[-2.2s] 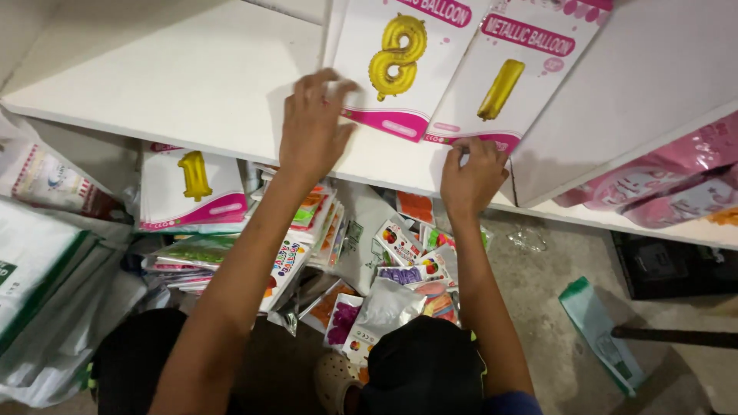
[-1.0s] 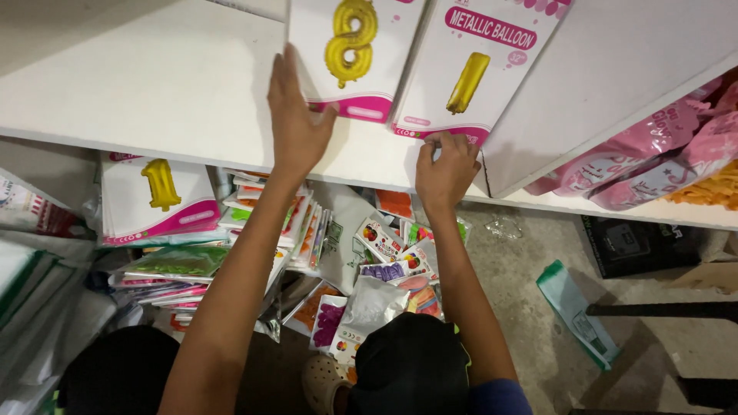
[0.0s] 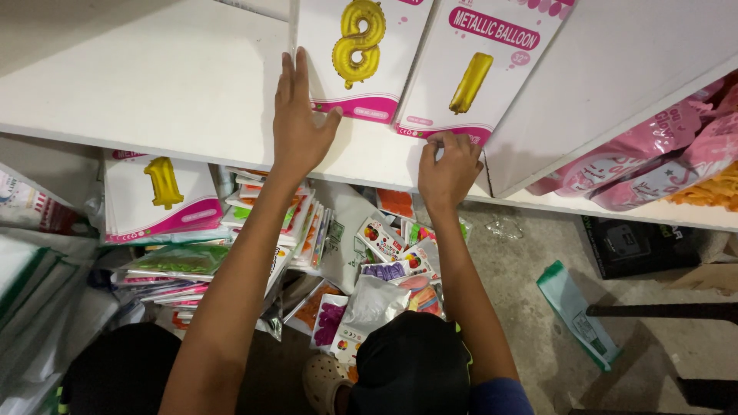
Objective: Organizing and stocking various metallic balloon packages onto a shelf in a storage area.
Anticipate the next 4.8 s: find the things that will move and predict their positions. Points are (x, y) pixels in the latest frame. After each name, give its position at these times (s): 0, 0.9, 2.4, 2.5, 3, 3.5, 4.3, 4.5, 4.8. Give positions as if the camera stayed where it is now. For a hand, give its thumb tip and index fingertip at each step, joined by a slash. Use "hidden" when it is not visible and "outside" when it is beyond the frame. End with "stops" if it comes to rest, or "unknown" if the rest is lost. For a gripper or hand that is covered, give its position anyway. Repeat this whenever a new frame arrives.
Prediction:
left hand: (335, 112)/(298, 50) (335, 114)/(298, 50) (184, 197)/(157, 175) (115, 218)/(102, 200) (142, 226)/(109, 216) (143, 226)/(124, 213) (151, 218)/(118, 218) (165, 225)/(115, 213) (159, 227)/(112, 214)

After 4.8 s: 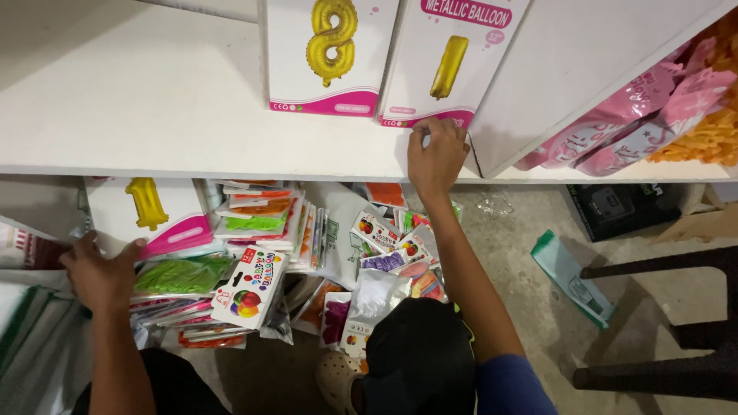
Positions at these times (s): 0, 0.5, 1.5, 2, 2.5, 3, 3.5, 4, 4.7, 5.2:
gold number 1 balloon package: (146, 203) (147, 206) (126, 202) (126, 211) (118, 254) (133, 328) (141, 303) (339, 44) (378, 54) (370, 37)
left hand: (145, 246)/(94, 239) (143, 251)/(119, 257) (143, 244)/(107, 242) (122, 239)/(107, 239) (105, 303)/(99, 284) (173, 346)/(163, 323) (169, 270)/(170, 259) (317, 121)/(310, 105) (319, 108)/(334, 94) (317, 91)/(324, 78)
right hand: (419, 130)/(419, 131) (418, 128)/(418, 129) (417, 119)/(417, 121) (415, 120)/(417, 123) (422, 130)/(416, 122) (418, 145)/(410, 147) (415, 149)/(408, 150) (412, 150)/(406, 150) stops

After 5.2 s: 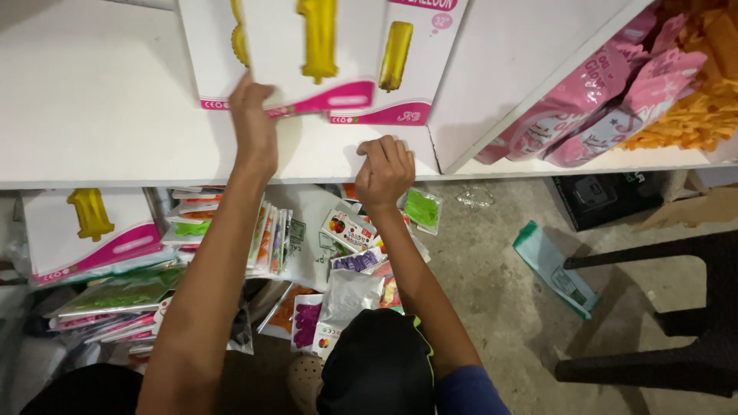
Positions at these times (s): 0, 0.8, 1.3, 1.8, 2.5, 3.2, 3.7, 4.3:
gold number 1 balloon package: (319, 30) (378, 60) (393, 60) stops
gold number 1 balloon package: (90, 213) (90, 213) (90, 213) (90, 213) (90, 213) (75, 216) (64, 228) (14, 320)
left hand: (268, 91)/(275, 76) (320, 118)/(302, 96) (323, 128)/(325, 112) (321, 135)/(326, 110) (130, 244)/(117, 245) (59, 268)/(35, 280) outside/(2, 288) outside
right hand: (369, 155)/(363, 153) (368, 157)/(361, 154) (367, 157)/(359, 154) (366, 156)/(360, 138) (369, 159)/(359, 146) (370, 156)/(360, 145) (373, 158)/(365, 148) (361, 161)/(357, 148)

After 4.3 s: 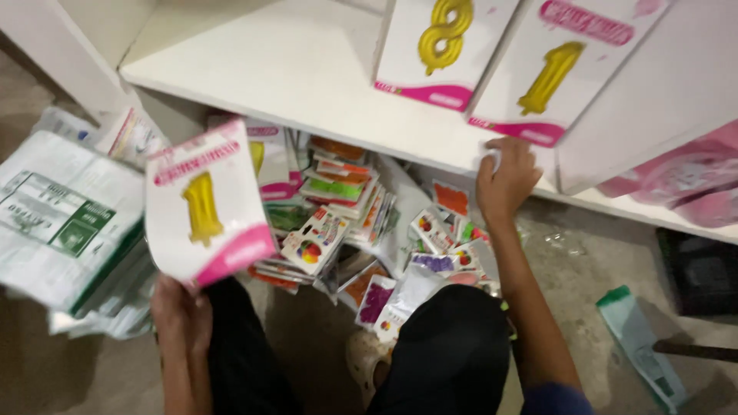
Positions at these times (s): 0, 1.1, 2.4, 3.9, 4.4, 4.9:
gold number 1 balloon package: (203, 207) (558, 74) (548, 63) stops
gold number 7 balloon package: (259, 156) (259, 156) (247, 146) (444, 24) stops
left hand: (163, 276)/(180, 281) (479, 153)/(480, 129) (231, 167)/(193, 144) (388, 58)/(377, 28) (379, 65)/(371, 35) (249, 134)/(234, 124)
right hand: (489, 161)/(490, 148) (530, 147)/(539, 129) (546, 145)/(535, 140) (537, 143)/(527, 141) stops

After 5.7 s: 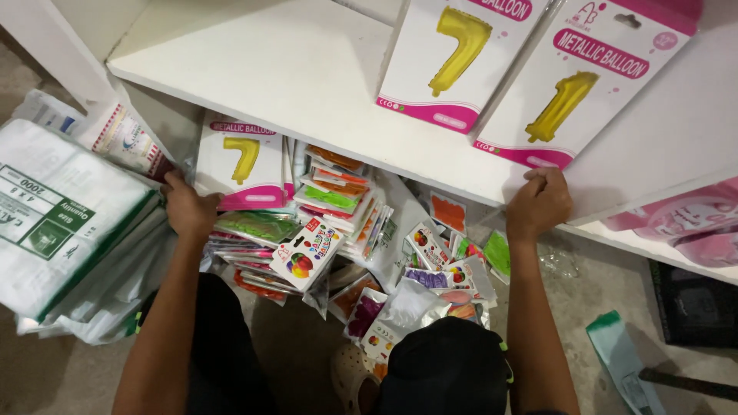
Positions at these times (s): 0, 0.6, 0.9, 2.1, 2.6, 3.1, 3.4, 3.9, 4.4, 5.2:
gold number 7 balloon package: (243, 159) (237, 156) (200, 212) (453, 57) (454, 55) (456, 50) (455, 44) (455, 51) stops
left hand: (221, 196)/(179, 174) (200, 178)/(188, 177) (153, 265)/(152, 237) (383, 93)/(374, 70) (375, 98)/(371, 61) (409, 129)/(419, 114) (412, 129)/(418, 111) (412, 129)/(413, 110) (332, 164)/(324, 154) (215, 190)/(194, 188)

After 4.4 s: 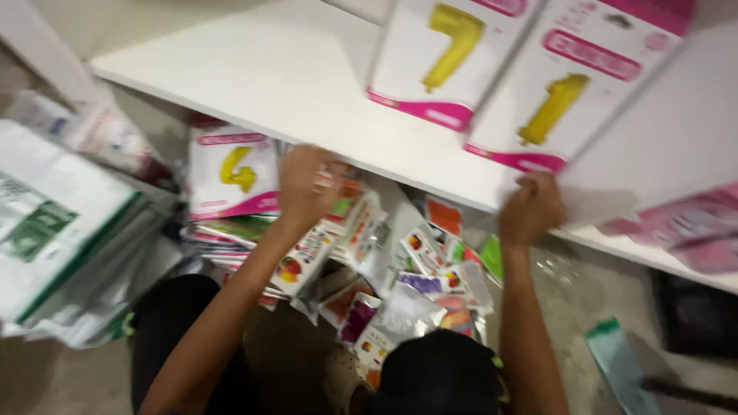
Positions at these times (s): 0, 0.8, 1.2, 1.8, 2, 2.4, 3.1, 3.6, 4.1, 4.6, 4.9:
gold number 4 balloon package: (236, 169) (233, 169) (181, 193) (561, 95) (582, 121) (566, 119) (566, 119) (566, 119) (566, 119) hidden hidden
gold number 4 balloon package: hidden hidden (254, 171) (254, 171) (254, 171) (254, 171) (241, 170) (232, 170) (125, 188) (550, 132) (562, 131)
left hand: (336, 166)/(328, 157) (217, 192)/(196, 190) (156, 260)/(147, 259) (493, 138)/(489, 114) (508, 144)/(507, 117) (440, 188)/(442, 175) (223, 203)/(195, 188) (224, 202)/(204, 199) (153, 239)/(133, 225) (497, 163)/(484, 127) (501, 165)/(487, 132)
right hand: (535, 180)/(525, 179) (546, 183)/(534, 178) (547, 187)/(539, 186) (551, 194)/(543, 189) (556, 192)/(549, 184) (540, 186)/(536, 168) (542, 182)/(531, 171) (543, 183)/(532, 174) (538, 187)/(529, 178) (548, 195)/(566, 183) (542, 193)/(539, 179)

